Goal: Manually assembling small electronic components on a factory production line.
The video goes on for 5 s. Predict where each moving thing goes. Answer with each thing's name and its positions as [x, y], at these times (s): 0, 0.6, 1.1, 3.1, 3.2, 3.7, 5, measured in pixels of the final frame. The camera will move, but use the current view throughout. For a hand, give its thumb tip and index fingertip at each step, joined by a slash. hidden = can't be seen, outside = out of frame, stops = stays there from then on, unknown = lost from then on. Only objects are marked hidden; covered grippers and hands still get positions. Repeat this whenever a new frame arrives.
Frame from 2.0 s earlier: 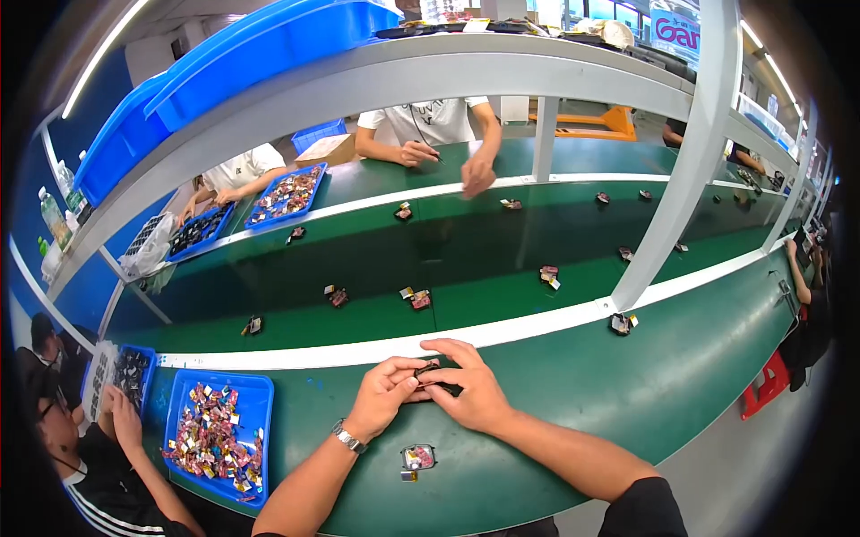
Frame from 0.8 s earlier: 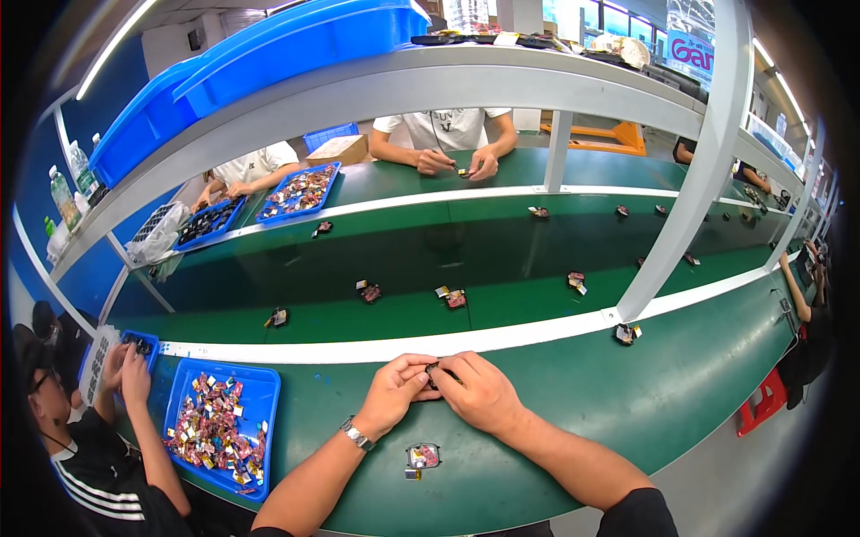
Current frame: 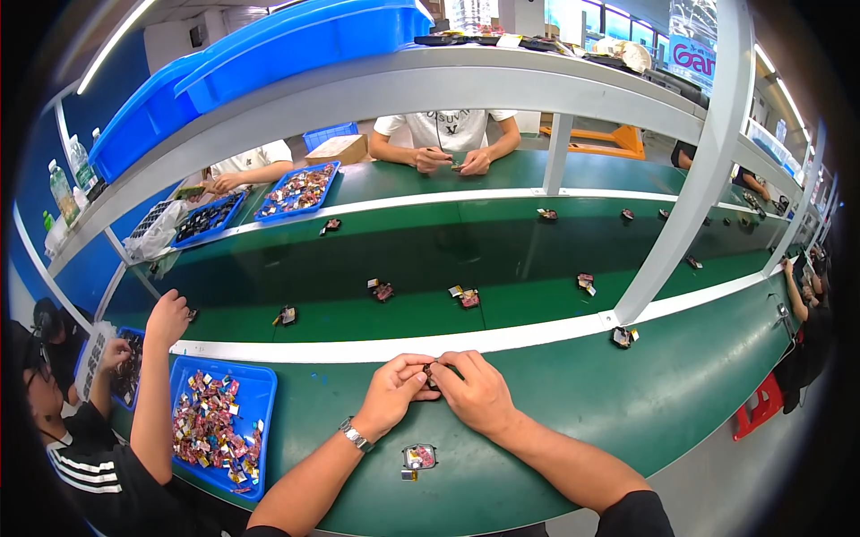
black watch case with circuit board: [431, 376] [425, 357] hidden [536, 293] stops
black watch case with circuit board: [468, 298] [468, 298] [479, 296] [423, 382] [425, 380] [423, 380] [401, 380]
left hand: [424, 373]/[432, 361] [417, 366]/[421, 345] [420, 369]/[428, 352] [419, 388]/[429, 369] [419, 387]/[430, 369] [412, 384]/[423, 369] [395, 381]/[406, 367]
right hand: [443, 377]/[439, 369] [443, 355]/[443, 337] [489, 298]/[511, 277] [433, 395]/[433, 388] [434, 394]/[432, 387] [427, 392]/[422, 382] [414, 386]/[409, 375]

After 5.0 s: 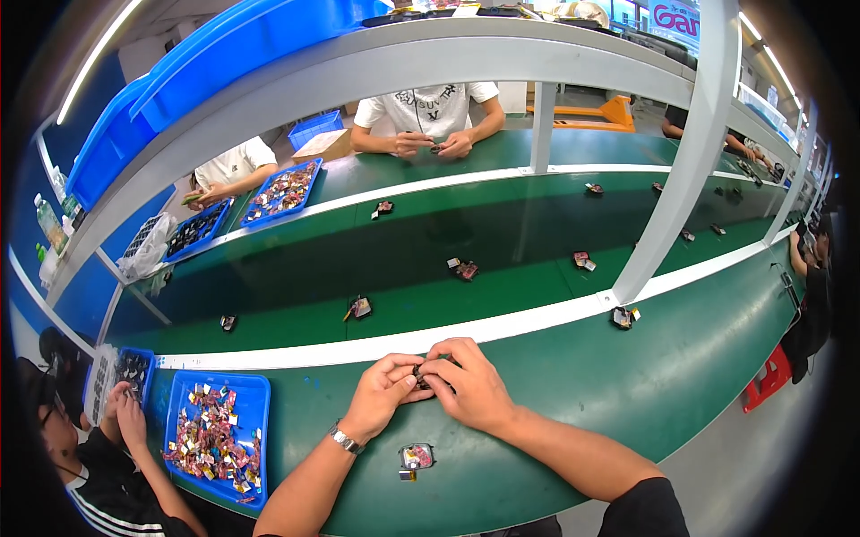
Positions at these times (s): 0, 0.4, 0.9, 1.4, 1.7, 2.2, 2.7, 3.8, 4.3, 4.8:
black watch case with circuit board: [422, 375] [424, 373] [429, 373] [432, 375] [433, 377] [575, 272] stops
black watch case with circuit board: [465, 270] [465, 270] [465, 270] [465, 270] [465, 270] [504, 261] [517, 265] [430, 396] [432, 387] [444, 378]
left hand: [413, 377]/[422, 361] [416, 376]/[424, 361] [419, 374]/[429, 359] [423, 370]/[428, 360] [421, 370]/[424, 357] [418, 375]/[421, 359] [418, 368]/[425, 357] [442, 385]/[452, 370] [441, 385]/[452, 371] [441, 393]/[451, 369]
right hand: [433, 379]/[428, 369] [436, 384]/[431, 375] [438, 379]/[433, 370] [436, 374]/[436, 358] [436, 366]/[436, 354] [501, 275]/[518, 257] [502, 285]/[515, 254] [459, 402]/[461, 389] [463, 403]/[458, 389] [455, 395]/[453, 386]

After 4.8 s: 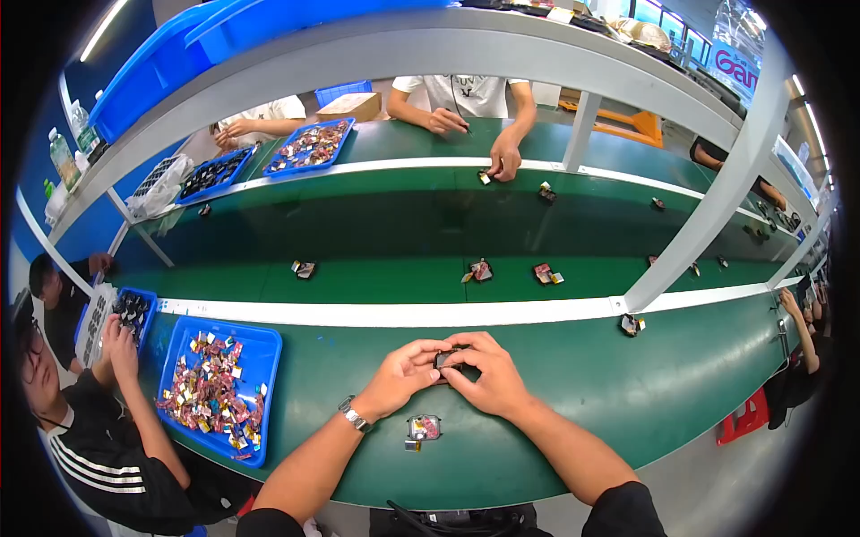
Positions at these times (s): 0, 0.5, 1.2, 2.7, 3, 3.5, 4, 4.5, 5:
black watch case with circuit board: [450, 362] [453, 367] [468, 369] [532, 476] [511, 523] [470, 453] [448, 361] [458, 360] [503, 278]
left hand: [437, 369]/[449, 347] [435, 370]/[448, 350] [432, 362]/[446, 347] [445, 326]/[465, 309] [435, 360]/[453, 342] [439, 346]/[450, 329] [437, 347]/[444, 334] [432, 349]/[436, 335] [424, 344]/[428, 330]
right hand: [449, 373]/[449, 364] [449, 379]/[446, 370] [445, 376]/[440, 363] [473, 347]/[474, 342] [453, 388]/[456, 375] [459, 357]/[459, 347] [448, 351]/[448, 341] [445, 349]/[444, 335] [495, 265]/[502, 255]

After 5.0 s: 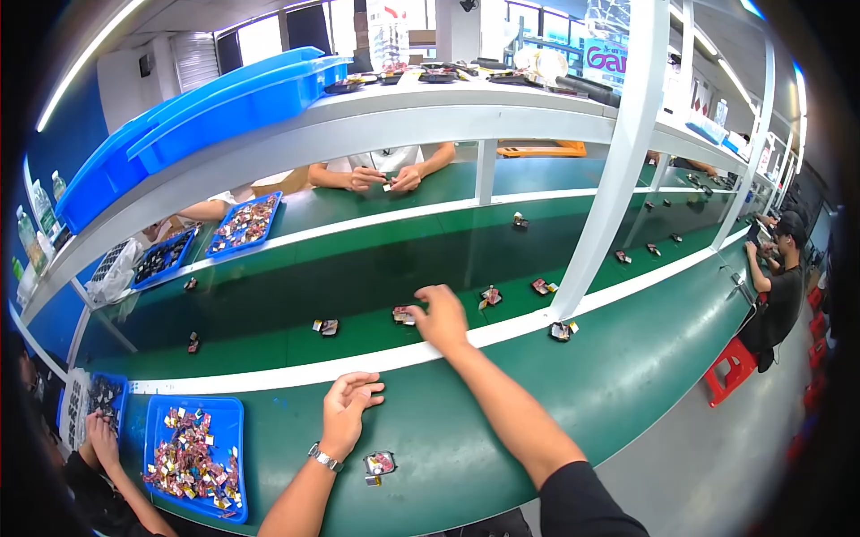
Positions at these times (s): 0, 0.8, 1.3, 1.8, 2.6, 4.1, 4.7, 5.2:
black watch case with circuit board: [404, 315] [488, 293] stops
black watch case with circuit board: [490, 297] [478, 312] [386, 400] [384, 396] [386, 401] [380, 395] stops
left hand: [367, 389]/[369, 376] [371, 384]/[378, 379] [376, 390]/[390, 381] [378, 396]/[388, 381] [381, 405]/[390, 388] [372, 395]/[380, 381] stops
right hand: [422, 306]/[427, 296] [482, 323]/[492, 298] [405, 408]/[384, 382] [396, 402]/[391, 394] [393, 410]/[390, 405] [388, 407]/[377, 394] [390, 395]/[384, 388] [394, 399]/[388, 389]

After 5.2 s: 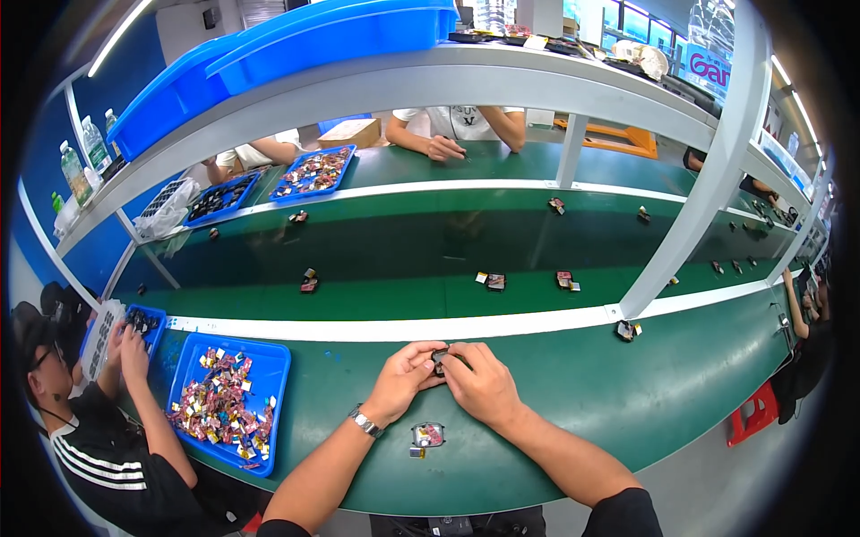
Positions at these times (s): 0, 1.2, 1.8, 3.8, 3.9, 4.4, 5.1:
black watch case with circuit board: [494, 281] [494, 281] [525, 288] [435, 366] [431, 366] [419, 368] [420, 368]
small silver and yellow battery: hidden hidden [461, 371] [467, 431] stops
left hand: [432, 361]/[444, 346] [433, 368]/[434, 365] [436, 359]/[437, 357] [428, 364]/[435, 353] [428, 364]/[436, 353] [434, 364]/[440, 351] [436, 364]/[443, 351]
right hand: [453, 371]/[450, 361] [450, 374]/[450, 367] [517, 295]/[527, 275] [443, 377]/[436, 364] [443, 378]/[436, 365] [449, 374]/[440, 362] [450, 375]/[444, 361]

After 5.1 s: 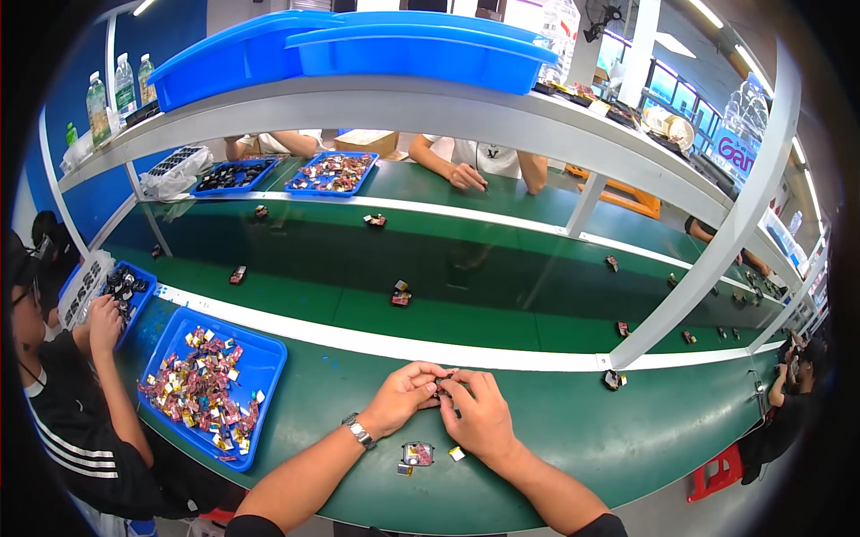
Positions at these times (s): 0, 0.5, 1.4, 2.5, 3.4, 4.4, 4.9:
black watch case with circuit board: [442, 389] [443, 389] [442, 389] [436, 393] [442, 386] [530, 316] [530, 316]
black watch case with circuit board: [400, 295] [400, 295] [400, 295] [400, 295] [400, 295] [486, 308] [449, 399]
left hand: [434, 386]/[442, 374] [433, 386]/[442, 375] [432, 385]/[440, 375] [430, 384]/[435, 374] [431, 387]/[439, 374] [420, 371]/[425, 362] [431, 381]/[447, 377]
right hand: [449, 399]/[446, 385] [451, 396]/[447, 384] [450, 393]/[446, 384] [442, 394]/[445, 380] [444, 393]/[446, 382] [472, 316]/[494, 302] [453, 404]/[448, 373]

